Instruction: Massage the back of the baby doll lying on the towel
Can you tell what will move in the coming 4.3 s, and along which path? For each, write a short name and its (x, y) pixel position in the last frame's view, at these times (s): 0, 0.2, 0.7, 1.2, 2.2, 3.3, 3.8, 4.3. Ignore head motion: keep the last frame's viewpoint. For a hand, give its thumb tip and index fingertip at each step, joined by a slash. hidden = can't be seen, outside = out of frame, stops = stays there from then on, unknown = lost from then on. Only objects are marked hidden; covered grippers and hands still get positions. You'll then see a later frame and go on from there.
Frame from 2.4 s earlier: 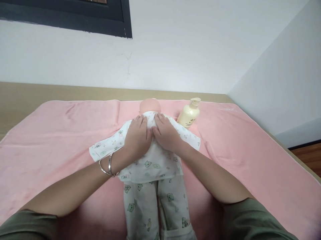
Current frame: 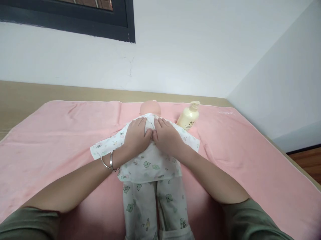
right hand: (154, 129)/(155, 119) (154, 133)/(152, 125) (154, 130)/(152, 125) (153, 125)/(156, 117) (152, 131)/(154, 120) (153, 125)/(155, 115) (152, 130)/(153, 121) (154, 126)/(154, 120)

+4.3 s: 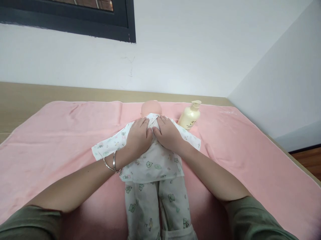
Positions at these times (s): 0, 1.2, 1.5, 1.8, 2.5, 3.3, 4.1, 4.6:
left hand: (149, 127)/(151, 122) (151, 131)/(153, 130) (148, 126)/(149, 125) (147, 125)/(149, 124) (147, 125)/(148, 120) (146, 124)/(147, 128) (146, 125)/(149, 128) (149, 129)/(151, 128)
right hand: (155, 126)/(155, 120) (156, 125)/(155, 118) (154, 130)/(155, 120) (154, 128)/(153, 119) (153, 127)/(155, 116) (151, 135)/(153, 123) (153, 132)/(154, 122) (155, 128)/(156, 118)

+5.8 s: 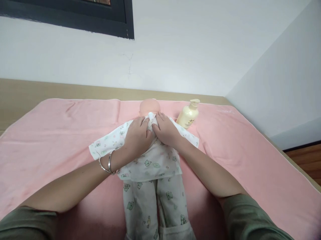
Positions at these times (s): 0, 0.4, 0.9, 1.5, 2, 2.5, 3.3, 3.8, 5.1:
left hand: (147, 129)/(150, 122) (146, 124)/(148, 124) (145, 125)/(148, 118) (146, 125)/(147, 119) (146, 125)/(148, 119) (145, 125)/(147, 118) (145, 125)/(147, 117) (146, 126)/(149, 119) (176, 85)/(181, 94)
right hand: (154, 122)/(154, 116) (151, 128)/(146, 119) (153, 125)/(150, 114) (155, 125)/(153, 119) (155, 125)/(153, 117) (159, 120)/(155, 105) (157, 122)/(154, 105) (154, 126)/(148, 115) (196, 107)/(192, 98)

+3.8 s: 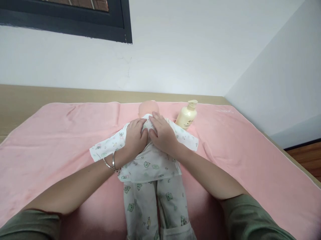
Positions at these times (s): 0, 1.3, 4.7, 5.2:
left hand: (145, 128)/(148, 121) (173, 87)/(179, 96) (98, 136)/(138, 115) unknown
right hand: (153, 128)/(147, 116) (194, 108)/(190, 100) unknown

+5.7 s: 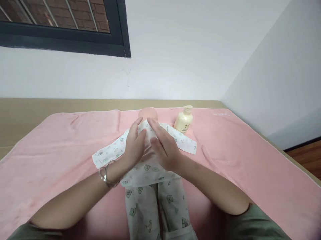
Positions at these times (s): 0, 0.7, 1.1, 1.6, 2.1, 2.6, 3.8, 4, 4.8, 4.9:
left hand: (144, 130)/(145, 119) (140, 131)/(144, 125) (140, 131)/(143, 124) (141, 131)/(142, 123) (141, 132)/(143, 124) (143, 132)/(145, 125) (146, 134)/(147, 134) stops
right hand: (150, 139)/(145, 118) (150, 131)/(150, 121) (147, 137)/(140, 130) (147, 139)/(140, 131) (146, 144)/(142, 132) (148, 133)/(153, 121) (152, 129)/(154, 127) (150, 134)/(152, 128) (151, 133)/(150, 128) (151, 130)/(151, 128)

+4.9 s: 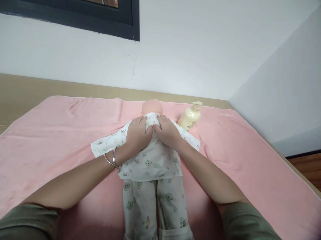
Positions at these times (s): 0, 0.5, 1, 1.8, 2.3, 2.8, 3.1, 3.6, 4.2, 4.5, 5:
left hand: (149, 125)/(149, 125) (150, 126)/(151, 123) (148, 122)/(148, 127) (148, 125)/(148, 127) (148, 124)/(148, 128) (149, 129)/(152, 119) (146, 125)/(150, 126) (149, 126)/(151, 120) stops
right hand: (156, 124)/(155, 121) (156, 123)/(156, 117) (154, 129)/(154, 120) (154, 130)/(153, 124) (154, 128)/(156, 121) (156, 121)/(159, 118) (154, 129)/(153, 121) (155, 125)/(158, 116) (156, 127)/(153, 117) (158, 123)/(158, 115) (156, 125)/(156, 120)

